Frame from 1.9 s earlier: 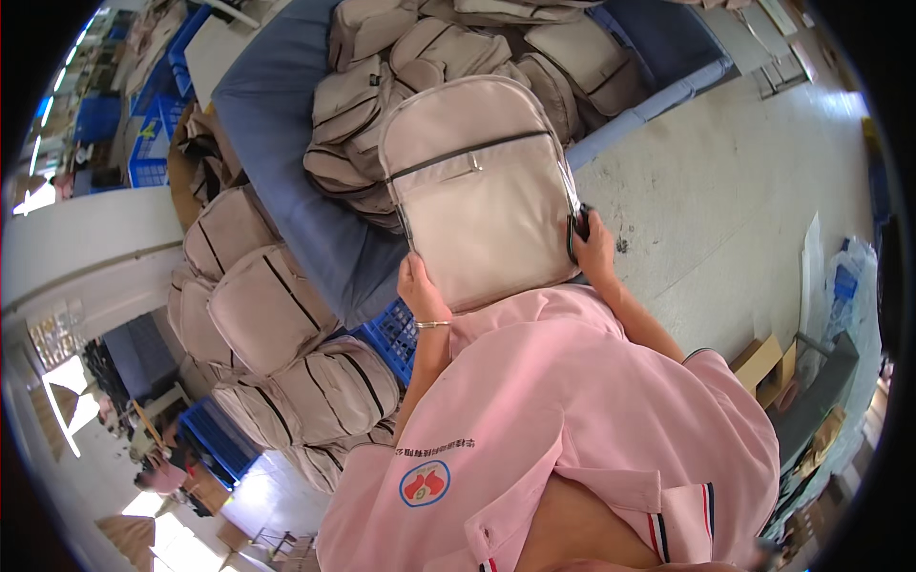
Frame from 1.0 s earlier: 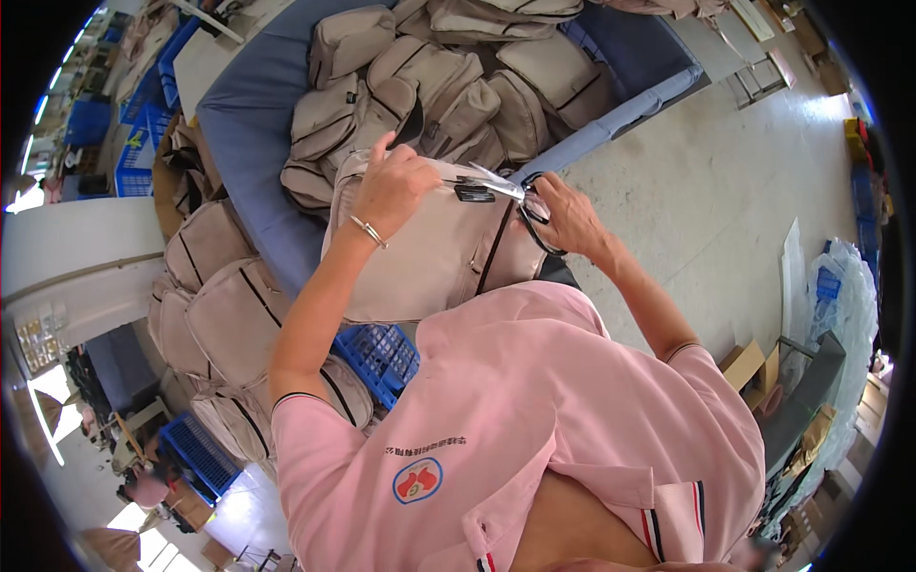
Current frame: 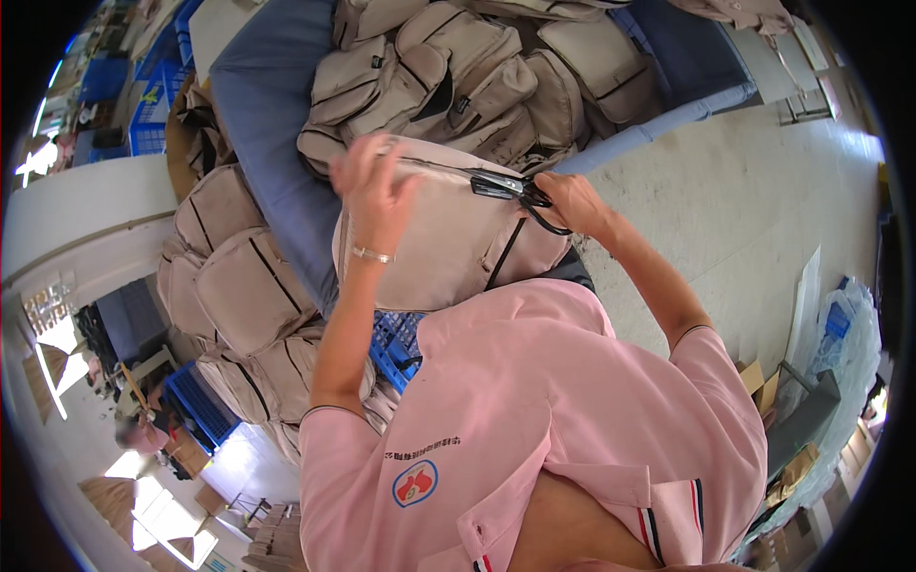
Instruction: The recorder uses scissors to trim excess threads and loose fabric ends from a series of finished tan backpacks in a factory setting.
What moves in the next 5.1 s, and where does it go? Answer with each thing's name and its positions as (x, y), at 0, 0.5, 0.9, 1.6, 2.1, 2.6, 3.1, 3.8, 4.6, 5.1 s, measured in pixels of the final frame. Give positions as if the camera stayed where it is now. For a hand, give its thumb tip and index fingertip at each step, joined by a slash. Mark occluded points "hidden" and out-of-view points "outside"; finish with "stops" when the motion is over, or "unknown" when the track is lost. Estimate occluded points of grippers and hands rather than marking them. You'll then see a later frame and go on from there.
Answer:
black-handled scissors: (524, 190) (519, 186) (530, 175) (512, 204) (465, 101) (491, 146) (490, 137) (480, 130) (641, 182) (600, 189)
tan backpack: (447, 229) (440, 224) (436, 222) (402, 229) (436, 217) (428, 208) (424, 202) (418, 202) (464, 228) (487, 243)
left hand: (430, 181)/(420, 156) (368, 233)/(346, 218) (353, 201)/(363, 200) (322, 186)/(332, 186) (406, 132)/(408, 110) (427, 129)/(425, 114) (433, 123)/(429, 111) (402, 271)/(401, 273) (390, 307)/(393, 298) (399, 300)/(415, 303)
right hand: (524, 213)/(547, 196) (517, 202)/(536, 182) (523, 191)/(547, 185) (515, 212)/(531, 202) (442, 121)/(462, 110) (482, 171)/(521, 149) (496, 160)/(514, 141) (469, 150)/(501, 141) (625, 169)/(592, 148) (591, 216)/(581, 207)

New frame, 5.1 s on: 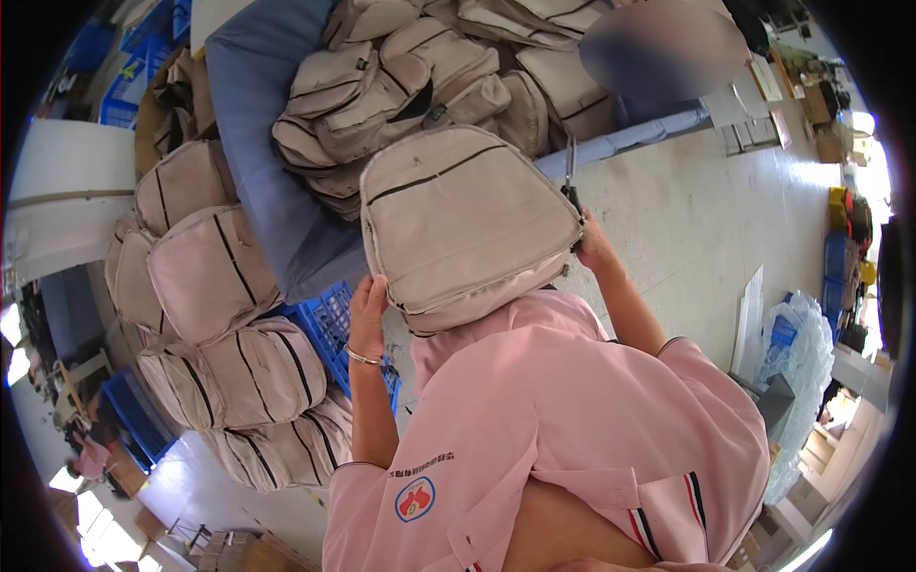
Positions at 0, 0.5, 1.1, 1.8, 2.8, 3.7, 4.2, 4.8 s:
black-handled scissors: (571, 186) (581, 220) (552, 211) (560, 209) (554, 154) (483, 188) (459, 180) (457, 189)
tan backpack: (467, 226) (467, 219) (467, 219) (462, 218) (416, 234) (389, 217) (382, 217) (378, 219)
left hand: (376, 277)/(390, 284) (410, 286)/(406, 285) (406, 288)/(407, 289) (420, 302)/(406, 303) (387, 281)/(373, 283) (381, 144)/(376, 144) (379, 148)/(374, 145) (373, 151)/(369, 148)
right hand: (563, 209)/(552, 202) (568, 219)/(570, 228) (538, 225)/(568, 218) (542, 214)/(561, 228) (537, 173)/(550, 124) (477, 206)/(504, 180) (458, 204)/(484, 177) (466, 208)/(480, 189)

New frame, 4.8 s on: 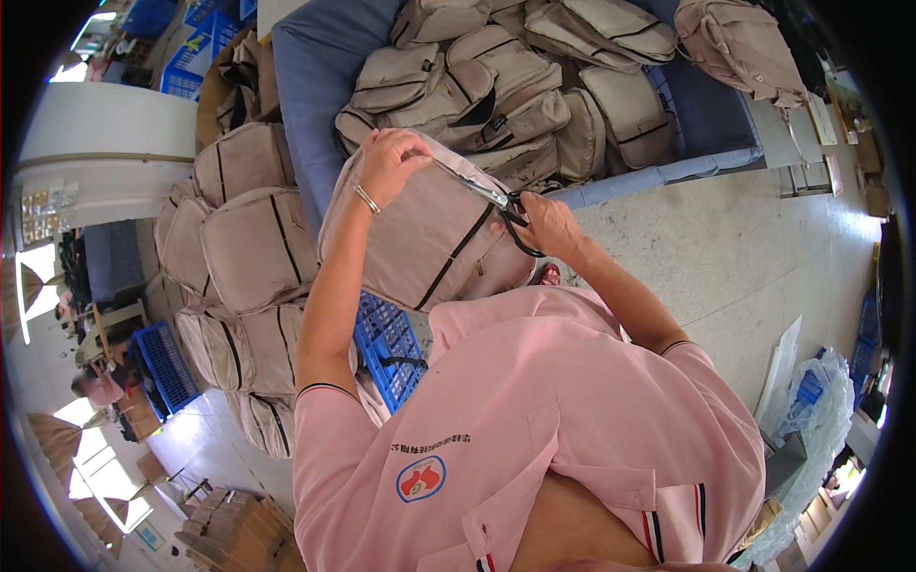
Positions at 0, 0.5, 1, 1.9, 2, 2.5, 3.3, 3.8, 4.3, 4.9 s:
black-handled scissors: (504, 204) (496, 203) (497, 201) (551, 217) (564, 203) (589, 210) (551, 221) (548, 208) (579, 216) (534, 213)
tan backpack: (425, 225) (420, 223) (416, 218) (416, 199) (389, 191) (487, 239) (466, 231) (450, 227) (379, 321) (294, 440)
left hand: (427, 161)/(423, 157) (427, 159)/(424, 157) (429, 157)/(424, 154) (322, 178)/(331, 171) (277, 182)/(283, 173) (514, 293)/(507, 281) (402, 259)/(385, 268) (411, 268)/(402, 281) (391, 303)/(393, 312) (320, 461)/(311, 476)
right hand: (510, 225)/(526, 207) (491, 221)/(520, 202) (493, 218)/(521, 209) (531, 224)/(537, 222) (540, 215)/(545, 216) (575, 209)/(575, 213) (543, 239)/(567, 233) (549, 221)/(558, 218) (568, 206)/(565, 222) (522, 219)/(532, 228)

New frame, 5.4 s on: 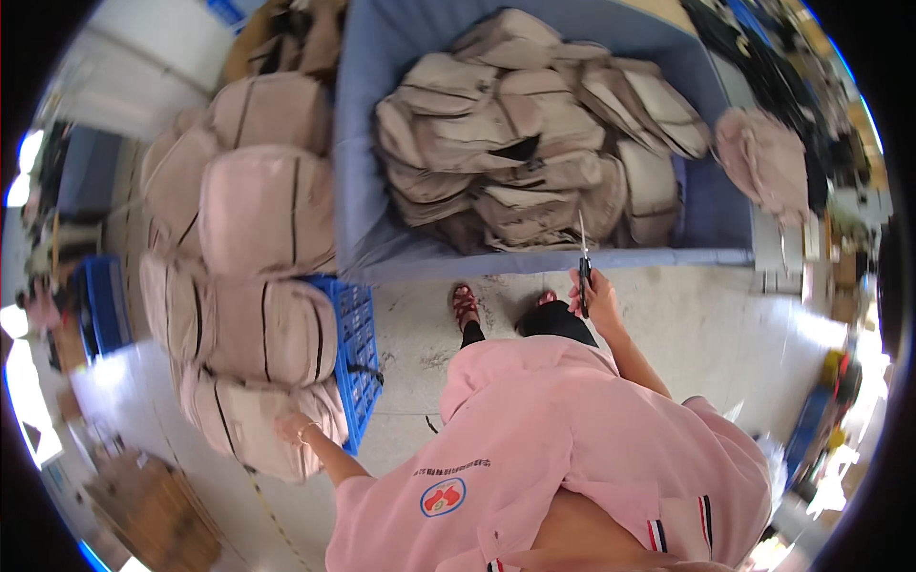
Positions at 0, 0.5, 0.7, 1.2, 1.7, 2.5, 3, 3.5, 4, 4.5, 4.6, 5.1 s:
black-handled scissors: (584, 266) (653, 236) (661, 231) (654, 233) (656, 230) (560, 285) (559, 282) (553, 278) stops
tan backpack: (265, 422) (283, 411) stops
tan backpack: (547, 173) (547, 173) (562, 172) (553, 169) (562, 250) (454, 262) stops
left hand: (295, 401)/(274, 412) (521, 186)/(515, 181) (571, 179)/(565, 165) (560, 167)/(551, 160) (529, 248)/(546, 230) (420, 300)/(378, 284) (413, 297)/(377, 275) (413, 298)/(381, 274) (413, 298)/(382, 275) (411, 297)/(381, 275) (411, 297)/(379, 276) (388, 311)/(393, 312)
right hand: (579, 273)/(575, 280) (643, 243)/(655, 252) (650, 241)/(664, 247) (645, 239)/(661, 243) (655, 222)/(639, 233) (545, 300)/(564, 302) (547, 300)/(574, 293) (538, 299)/(570, 293) (537, 302)/(564, 297) (543, 298)/(567, 294) (543, 292)/(568, 287) (540, 286)/(559, 292)

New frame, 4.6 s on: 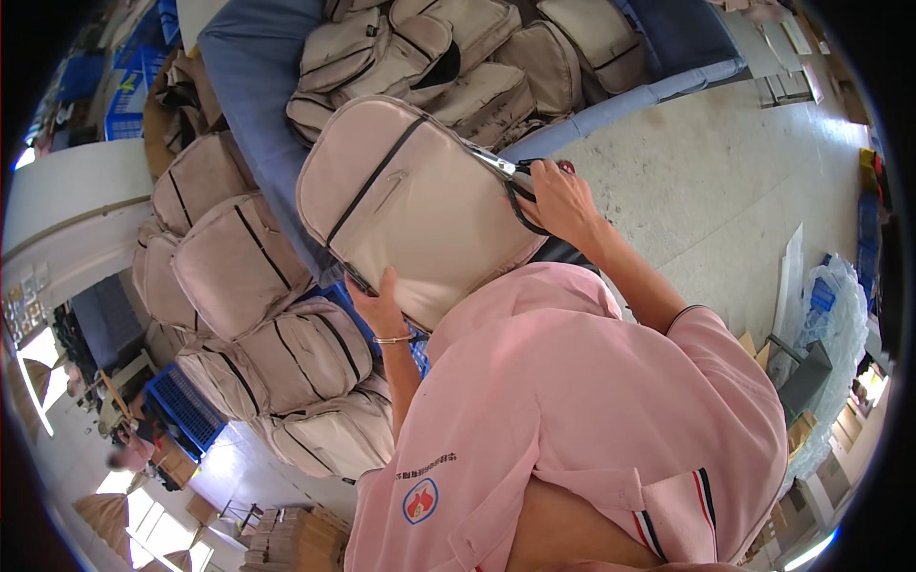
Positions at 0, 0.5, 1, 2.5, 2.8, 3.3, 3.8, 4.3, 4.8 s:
black-handled scissors: (512, 173) (515, 176) (544, 165) (446, 164) (451, 164) (498, 173) (593, 158) (577, 218) (560, 216)
tan backpack: (415, 209) (413, 207) (365, 205) (399, 220) (401, 220) (392, 220) (397, 196) (462, 200) (461, 195)
left hand: (388, 269)/(354, 264) (376, 292)/(383, 290) (287, 303)/(292, 304) (355, 160)/(349, 162) (351, 154)/(348, 156) (282, 185)/(288, 176) (423, 295)/(420, 264) (528, 279)/(528, 268) (526, 279)/(529, 263)
right hand: (514, 197)/(540, 178) (510, 191)/(536, 188) (541, 177)/(532, 186) (453, 188)/(473, 159) (458, 186)/(480, 165) (493, 196)/(509, 188) (574, 153)/(572, 165) (564, 227)/(592, 226) (545, 236)/(577, 232)

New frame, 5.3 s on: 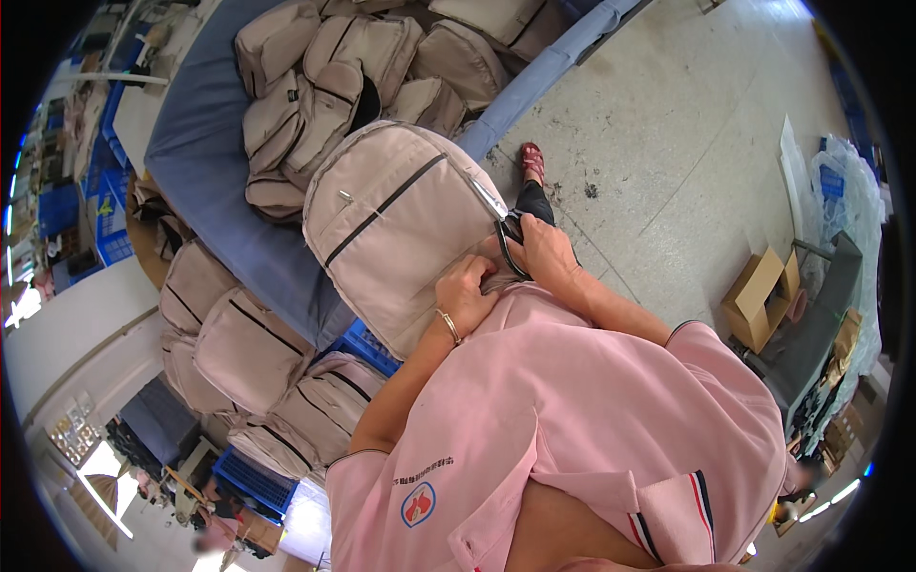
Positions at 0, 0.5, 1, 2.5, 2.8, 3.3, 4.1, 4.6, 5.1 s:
black-handled scissors: (504, 220) (515, 199) (526, 171) (399, 232) (425, 188) (417, 181) (395, 224) (429, 234) (468, 185)
tan backpack: (402, 233) (410, 234) (349, 252) (347, 284) (337, 287) (271, 381) (349, 496) (342, 485) (350, 487)
left hand: (498, 286)/(489, 273) (384, 322)/(373, 323) (337, 348)/(331, 349) (284, 278)/(280, 272) (272, 315)/(269, 311) (256, 442)/(249, 442) (384, 500)/(394, 512) (355, 487)/(358, 500) (317, 455)/(320, 459)
right hand: (504, 242)/(527, 234) (500, 213)/(531, 215) (505, 181)/(514, 189) (420, 251)/(425, 216) (421, 223)/(441, 192) (414, 198)/(428, 204) (392, 238)/(415, 231) (418, 253)/(440, 230) (466, 210)/(498, 196)

